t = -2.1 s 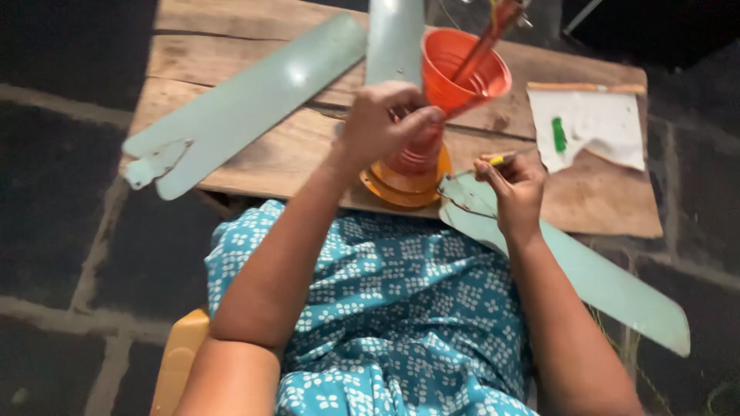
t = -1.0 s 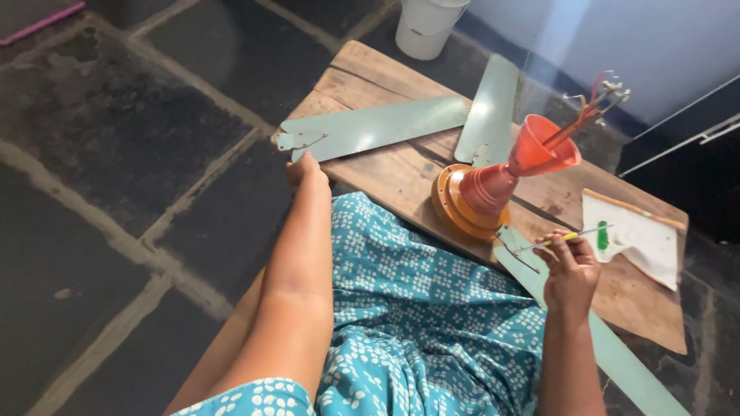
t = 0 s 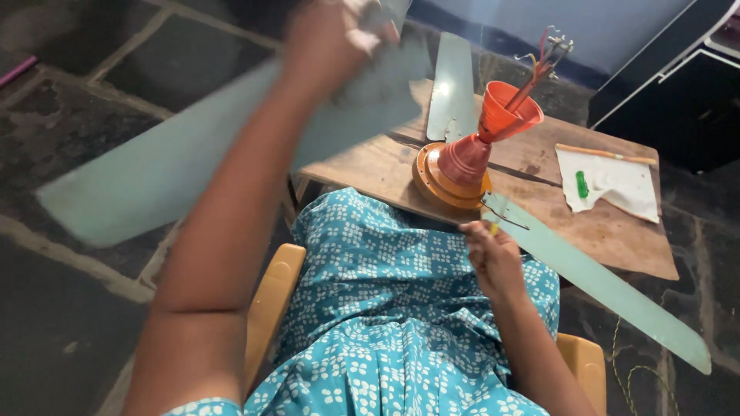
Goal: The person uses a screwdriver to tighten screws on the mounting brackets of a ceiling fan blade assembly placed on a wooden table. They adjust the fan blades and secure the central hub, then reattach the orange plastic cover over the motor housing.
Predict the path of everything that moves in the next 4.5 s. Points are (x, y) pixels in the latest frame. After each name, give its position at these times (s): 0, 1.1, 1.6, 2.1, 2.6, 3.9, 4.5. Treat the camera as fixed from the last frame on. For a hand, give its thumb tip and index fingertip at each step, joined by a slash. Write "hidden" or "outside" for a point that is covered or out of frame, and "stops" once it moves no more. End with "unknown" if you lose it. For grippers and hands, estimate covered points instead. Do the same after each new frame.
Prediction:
pale green fan blade with worn tip: (225, 150) (279, 240) (283, 239) (286, 240) (299, 232) (330, 208) (341, 203)
yellow-handled screwdriver: (495, 228) (428, 212) (426, 216) (476, 187) (479, 187) (594, 186) (593, 178)
left hand: (401, 54)/(384, 35) (409, 170)/(394, 168) (412, 171)/(398, 171) (414, 170)/(403, 163) (429, 173)/(423, 166) (421, 178)/(417, 170) (421, 178)/(417, 171)
right hand: (477, 226)/(468, 229) (413, 210)/(412, 218) (418, 214)/(412, 225) (461, 190)/(468, 175) (463, 189)/(467, 172) (588, 193)/(591, 187) (585, 178)/(589, 179)

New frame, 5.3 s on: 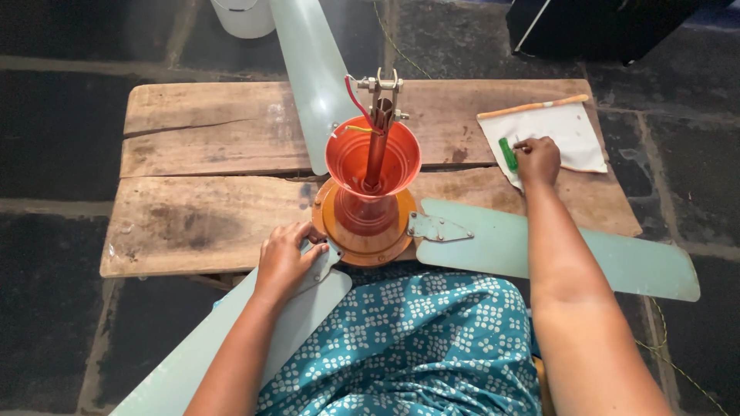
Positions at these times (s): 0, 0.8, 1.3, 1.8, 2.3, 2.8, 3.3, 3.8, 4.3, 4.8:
pale green fan blade with worn tip: (199, 370) (168, 411) (180, 402) (183, 407) (185, 402) (177, 399) (179, 399) (175, 399) (183, 394) (189, 394)
yellow-handled screwdriver: (523, 150) (525, 161) (528, 170) stops
left hand: (328, 248)/(321, 238) (327, 237)/(320, 223) (331, 239)/(299, 230) (329, 233)/(300, 228) (327, 232)/(298, 221) (335, 241)/(318, 214) (340, 250)/(330, 207) (338, 250)/(329, 205) (338, 245)/(329, 204) (342, 242)/(330, 203)
right hand: (518, 151)/(518, 145) (499, 159)/(507, 162) (365, 242)/(362, 234) (362, 242)/(359, 235) (362, 243)/(360, 235) (364, 241)/(363, 233) (362, 245)/(360, 236) (357, 242)/(354, 234) (329, 228)/(325, 224) (329, 240)/(322, 236)

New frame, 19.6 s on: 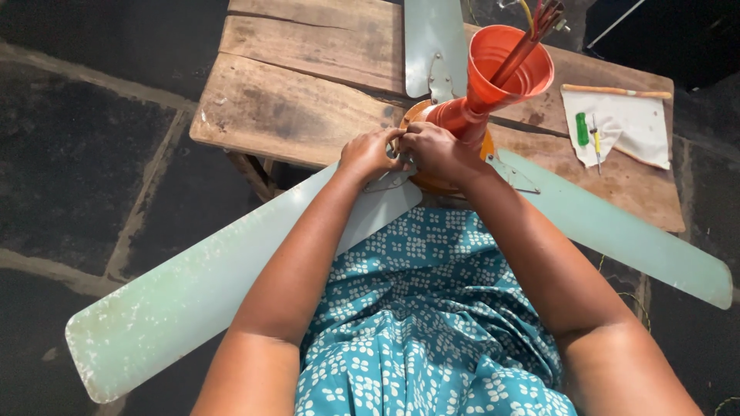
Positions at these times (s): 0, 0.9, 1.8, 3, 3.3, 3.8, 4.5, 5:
pale green fan blade with worn tip: (232, 273) (231, 272) (230, 273) (229, 274) (230, 272) (228, 272) (243, 260) (268, 239)
right hand: (410, 159)/(399, 149) (411, 156)/(404, 148) (406, 153)/(400, 146) (405, 149)/(402, 145) (408, 147)/(395, 134) (406, 148)/(401, 139) (442, 178)/(445, 168) (575, 154)/(584, 152)

